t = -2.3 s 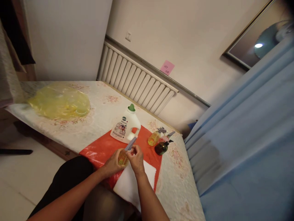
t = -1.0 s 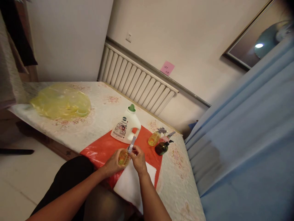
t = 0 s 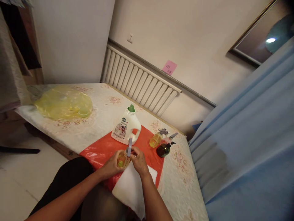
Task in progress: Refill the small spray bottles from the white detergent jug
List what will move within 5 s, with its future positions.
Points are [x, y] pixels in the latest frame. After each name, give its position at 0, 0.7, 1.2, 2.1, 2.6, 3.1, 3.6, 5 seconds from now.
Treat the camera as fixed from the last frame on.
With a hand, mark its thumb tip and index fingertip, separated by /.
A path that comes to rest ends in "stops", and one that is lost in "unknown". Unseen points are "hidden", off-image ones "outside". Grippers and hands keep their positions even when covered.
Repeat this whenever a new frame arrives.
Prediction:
left hand: [126, 166]/[125, 152] [126, 166]/[125, 151] [126, 163]/[125, 149] [127, 156]/[128, 151] stops
right hand: [130, 153]/[126, 149] [128, 155]/[129, 151] [127, 156]/[129, 152] [128, 154]/[128, 150] [127, 154]/[128, 152] [134, 153]/[137, 147] [131, 150]/[132, 148] [127, 158]/[128, 151]

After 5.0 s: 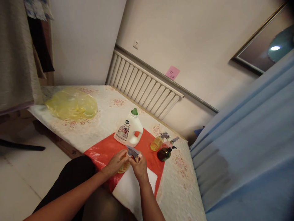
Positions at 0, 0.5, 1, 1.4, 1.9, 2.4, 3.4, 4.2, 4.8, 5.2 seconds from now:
right hand: [129, 159]/[130, 153] [138, 155]/[137, 150] [132, 155]/[129, 156] [128, 155]/[131, 154] [129, 157]/[133, 158] [127, 155]/[131, 155] [127, 154]/[131, 155] [128, 154]/[130, 156] [128, 155]/[129, 159] [131, 160]/[132, 156]

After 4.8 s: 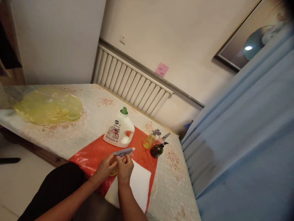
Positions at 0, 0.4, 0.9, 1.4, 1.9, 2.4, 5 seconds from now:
yellow translucent spray bottle: [113, 170] [115, 167] [115, 165] [131, 151] [150, 150] stops
grey trigger spray head: [124, 152] [125, 152] [123, 151] [139, 137] [158, 138] [159, 141] [160, 142]
white detergent jug with green spout: [119, 130] [119, 130] [119, 130] [119, 130] [119, 130] [119, 130] [119, 141]
left hand: [118, 160]/[120, 155] [119, 162]/[121, 154] [118, 164]/[120, 155] [137, 151]/[136, 142] [155, 148]/[154, 142] [154, 150]/[154, 142] [131, 177]/[137, 169]
right hand: [119, 157]/[121, 161] [123, 162]/[124, 158] [141, 180]/[138, 176] [143, 180]/[140, 179] [144, 181]/[141, 181] [144, 181]/[141, 181] [127, 147]/[128, 145]

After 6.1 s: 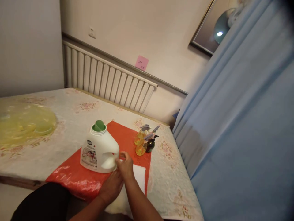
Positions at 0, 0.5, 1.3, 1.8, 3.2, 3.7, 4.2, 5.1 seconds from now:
yellow translucent spray bottle: [141, 149] [141, 149] [141, 149] [141, 149] hidden hidden [141, 154] [122, 199]
grey trigger spray head: [149, 137] [149, 137] [149, 137] [149, 137] hidden hidden [153, 141] [135, 160]
left hand: [125, 177]/[128, 169] [122, 177]/[126, 172] [121, 172]/[124, 158] [121, 172]/[124, 159] [117, 179]/[122, 174] [118, 180]/[122, 175] [120, 175]/[123, 173] [137, 174]/[140, 171]
right hand: [117, 160]/[119, 153] [136, 182]/[135, 177] [139, 180]/[144, 163] [139, 179]/[144, 163] unknown

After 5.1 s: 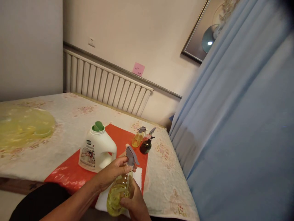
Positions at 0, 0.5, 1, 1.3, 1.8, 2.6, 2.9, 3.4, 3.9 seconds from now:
grey trigger spray head: [131, 157] [131, 157] [130, 159] [130, 159] [128, 160] [126, 160] [126, 161] [126, 156] [122, 146]
left hand: [133, 167]/[135, 166] [132, 166]/[134, 166] [131, 171]/[136, 159] [130, 169]/[134, 171] [128, 170]/[133, 169] [128, 172]/[133, 166] [128, 174]/[132, 167] [128, 167]/[131, 163] [127, 156]/[127, 158]
right hand: [120, 202]/[122, 176] [117, 200]/[124, 172] [116, 207]/[122, 176] [116, 207]/[121, 177] [115, 208]/[120, 178] stops

